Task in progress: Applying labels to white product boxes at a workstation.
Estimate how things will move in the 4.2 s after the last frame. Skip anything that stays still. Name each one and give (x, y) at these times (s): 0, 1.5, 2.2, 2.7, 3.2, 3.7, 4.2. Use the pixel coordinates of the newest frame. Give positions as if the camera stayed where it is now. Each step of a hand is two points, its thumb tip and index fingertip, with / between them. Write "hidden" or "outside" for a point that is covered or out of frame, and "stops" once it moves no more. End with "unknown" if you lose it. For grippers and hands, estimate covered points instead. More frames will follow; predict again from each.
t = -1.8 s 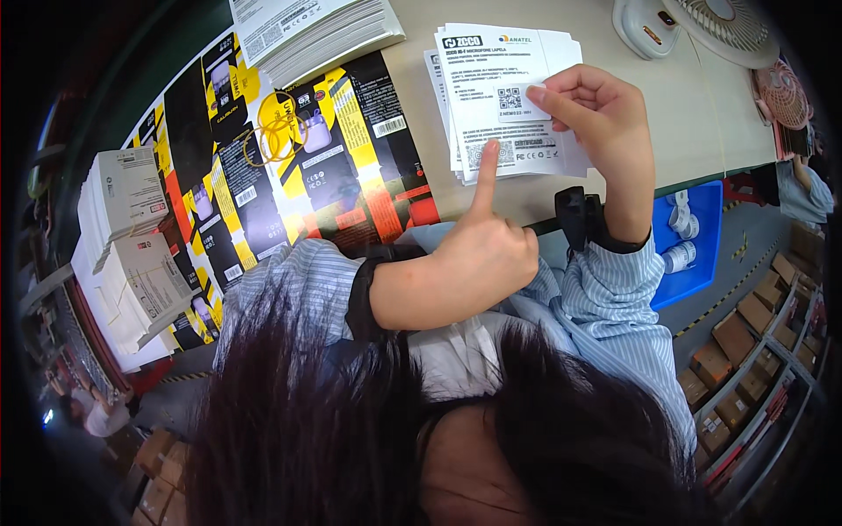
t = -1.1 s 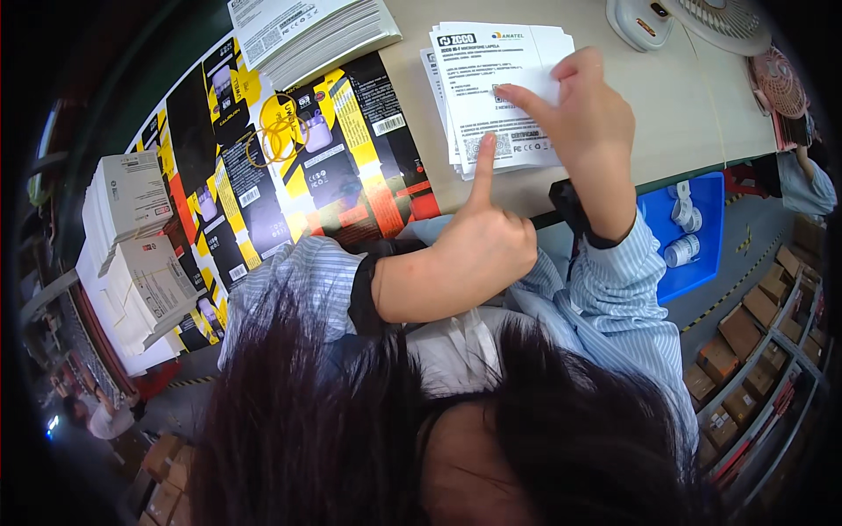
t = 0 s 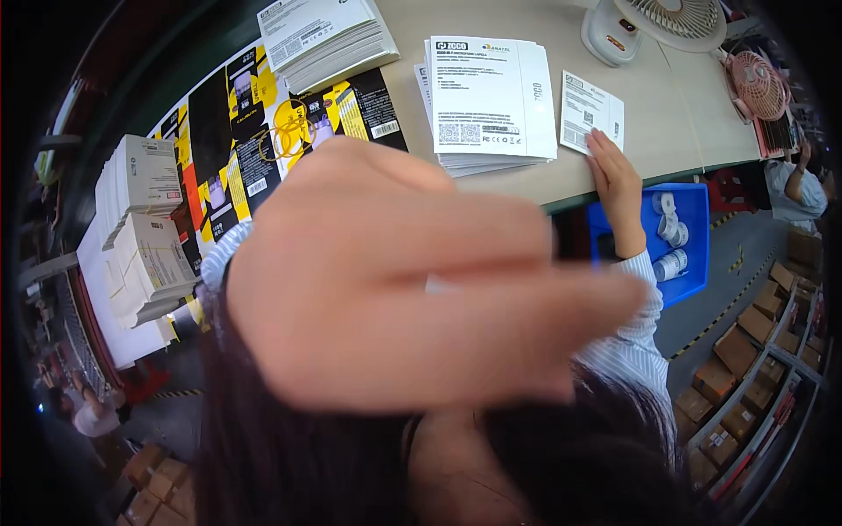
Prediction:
blue backing strip of QR labels: hidden (300, 510) (247, 518) hidden hidden hidden outside
left hand: (501, 361)/(526, 309) (649, 393)/(678, 321) (660, 362)/(686, 271) unknown
right hand: (594, 155)/(590, 137) outside outside (590, 473)/(579, 474) (637, 471)/(633, 474) (624, 459)/(622, 462) unknown

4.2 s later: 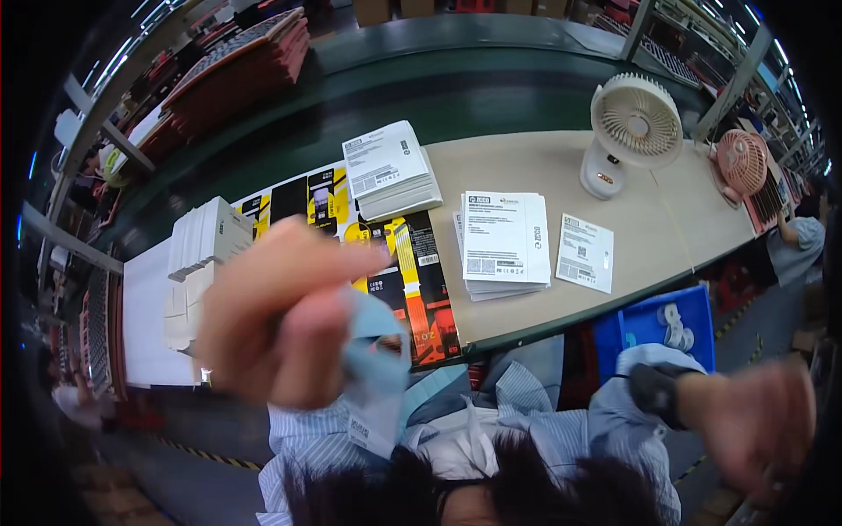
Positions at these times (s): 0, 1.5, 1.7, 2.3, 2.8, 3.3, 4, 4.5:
white flat product box: (505, 237) (505, 237) (505, 237) (505, 259) (503, 260) (501, 259) (502, 253) (577, 259)
blue backing strip of QR labels: (374, 368) (504, 306) (505, 310) (516, 323) (516, 325) (515, 326) (514, 325) (507, 314)
QR code sticker: hidden (547, 254) (543, 245) (511, 258) (509, 258) (508, 257) (506, 254) (578, 255)
left hand: (345, 293)/(363, 255) (504, 302)/(494, 293) (504, 313)/(493, 307) (501, 338)/(493, 338) (502, 337)/(497, 335) (506, 339)/(498, 334) (503, 339)/(489, 334) (501, 314)/(496, 310)

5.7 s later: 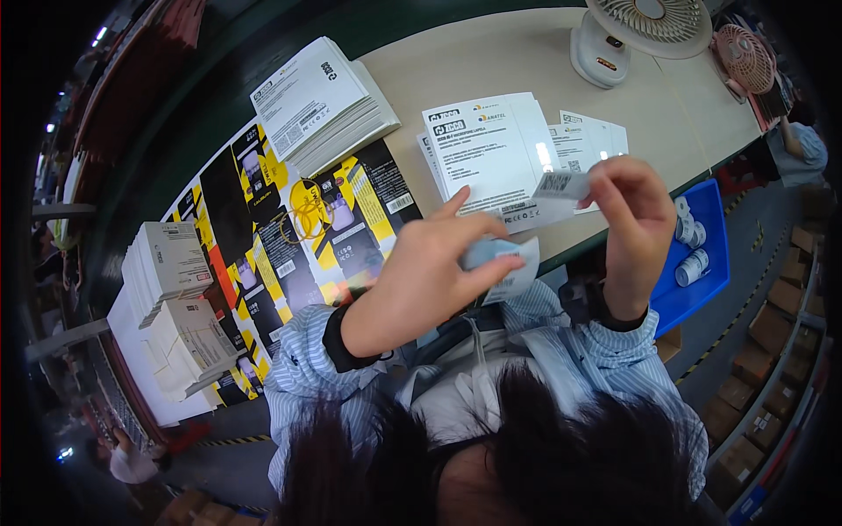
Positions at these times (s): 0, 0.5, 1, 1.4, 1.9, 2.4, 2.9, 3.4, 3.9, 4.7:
white flat product box: (492, 164) (491, 173) (490, 173) (489, 173) (491, 172) (508, 176) (597, 133) (583, 166) stops
blue backing strip of QR labels: (505, 266) (516, 278) (517, 277) (515, 284) (511, 294) (499, 278) (524, 291) (516, 269) (518, 291) hidden
QR code sticker: (560, 184) (499, 177) (498, 178) (496, 181) (494, 174) (507, 179) (595, 136) (585, 161) stops
QR code sticker: hidden hidden hidden hidden hidden hidden hidden hidden (589, 163) (490, 164)
left hand: (512, 264)/(498, 245) (520, 284)/(499, 278) (521, 285)/(503, 279) (520, 288)/(499, 280) (506, 303)/(498, 290) (481, 272)/(482, 260) (512, 278)/(509, 269) (505, 253)/(508, 242) (491, 265)/(502, 251) (513, 287)/(499, 285)
right hand: (574, 188)/(575, 181) (512, 165)/(519, 164) (513, 165)/(518, 164) (500, 174)/(525, 148) (512, 223)/(515, 153) (577, 190)/(583, 174) (644, 181)/(631, 206) (566, 243)/(559, 226) (600, 170)/(599, 160) (503, 154)/(509, 156)

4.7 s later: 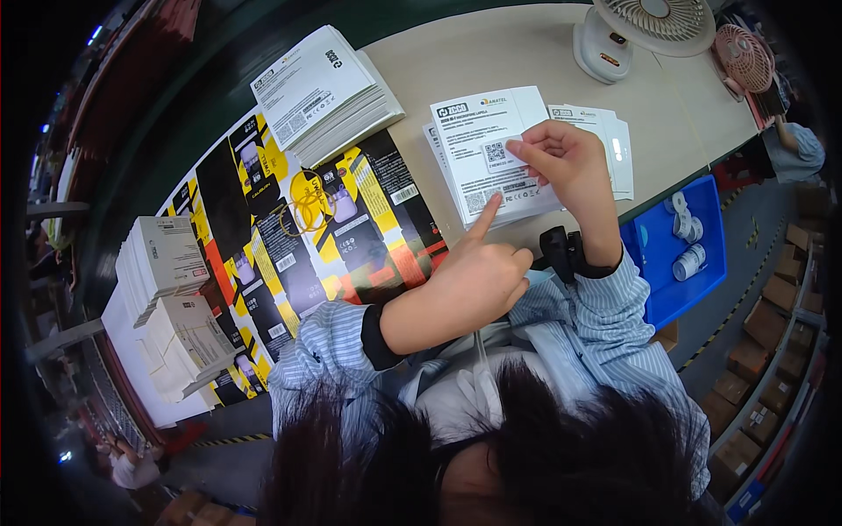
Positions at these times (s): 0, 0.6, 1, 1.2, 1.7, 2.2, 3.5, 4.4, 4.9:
white flat product box: (492, 151) (491, 153) (496, 151) (490, 181) (591, 153) (581, 122) stops
white flat product box: hidden hidden hidden hidden (512, 153) (512, 153) (493, 153) stops
blue backing strip of QR labels: hidden hidden hidden (513, 304) (509, 272) (509, 257) (520, 254) stops
QR code sticker: (500, 154) (495, 157) (500, 156) (503, 191) (590, 156) (602, 166) hidden hidden hidden
QR code sticker: hidden hidden hidden hidden hidden (517, 243) (500, 156) stops
left hand: (520, 279)/(507, 278) (518, 283)/(508, 279) (513, 290)/(506, 282) (488, 293)/(486, 288) (485, 266)/(484, 259) (502, 232)/(511, 180) (534, 267)/(499, 260) (535, 270)/(499, 265) (534, 273)/(499, 269)
right hand: (510, 145)/(516, 148) (497, 155)/(532, 135) (519, 151)/(546, 98) (532, 229)/(522, 191) (621, 193)/(637, 167) (536, 256)/(542, 245) (516, 146)/(520, 147) (511, 143)/(520, 144) (503, 137)/(544, 82)

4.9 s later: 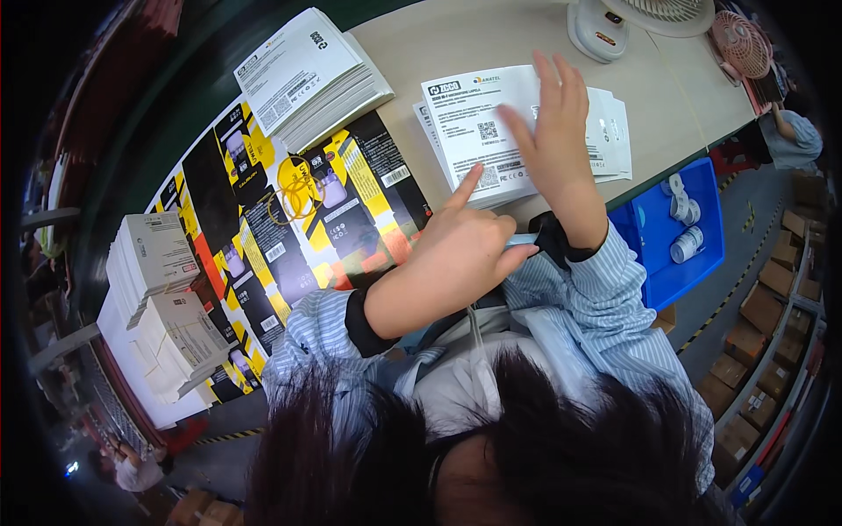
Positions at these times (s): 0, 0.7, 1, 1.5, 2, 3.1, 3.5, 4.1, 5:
white flat product box: (485, 131) (570, 131) (573, 132) (523, 139) (518, 137) (514, 136) (524, 137) (574, 141) (561, 188)
blue backing strip of QR labels: (521, 241) (505, 251) (508, 249) (529, 259) (539, 265) (543, 262) (542, 262) (541, 252) (516, 270)
QR code sticker: (489, 131) (581, 127) (559, 131) (525, 140) (520, 138) (512, 136) (520, 139) (581, 151) hidden
left hand: (533, 254)/(497, 251) (507, 254)/(468, 253) (510, 250)/(471, 249) (533, 271)/(499, 257) (539, 278)/(511, 261) (539, 274)/(507, 259) (538, 275)/(509, 260) (525, 240)/(519, 215) (530, 239)/(519, 221)
right hand: (497, 115)/(539, 58) (628, 164)/(624, 155) (625, 166)/(629, 157) (605, 160)/(590, 141) (597, 166)/(587, 142) (586, 173)/(594, 138) (582, 169)/(592, 131) (611, 168)/(597, 142) (584, 172)/(562, 149)

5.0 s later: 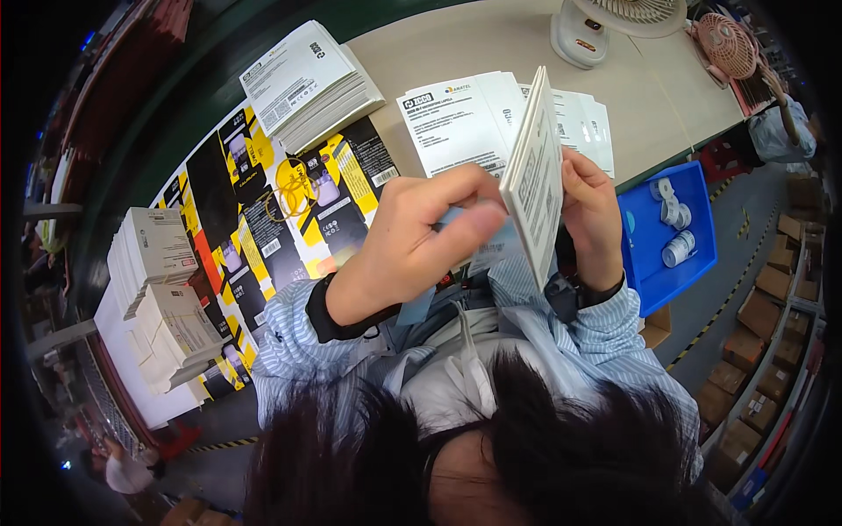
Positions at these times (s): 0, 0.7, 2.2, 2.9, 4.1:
white flat product box: (535, 178) (500, 175) (561, 147) (569, 126) (569, 126)
white flat product box: hidden hidden (414, 157) (454, 139) (455, 154)
white flat product box: hidden hidden (479, 111) (511, 112) (511, 112)
blue backing strip of QR labels: (489, 247) (455, 252) (404, 257) (430, 247) (470, 285)
left hand: (499, 215)/(492, 204) (455, 168)/(461, 163) (377, 136)/(388, 150) (406, 114)/(404, 132) (468, 254)/(463, 256)
right hand: (562, 168)/(541, 148) (553, 170)/(532, 149) (539, 102)/(533, 91) (529, 209)/(533, 139) (485, 260)/(483, 243)

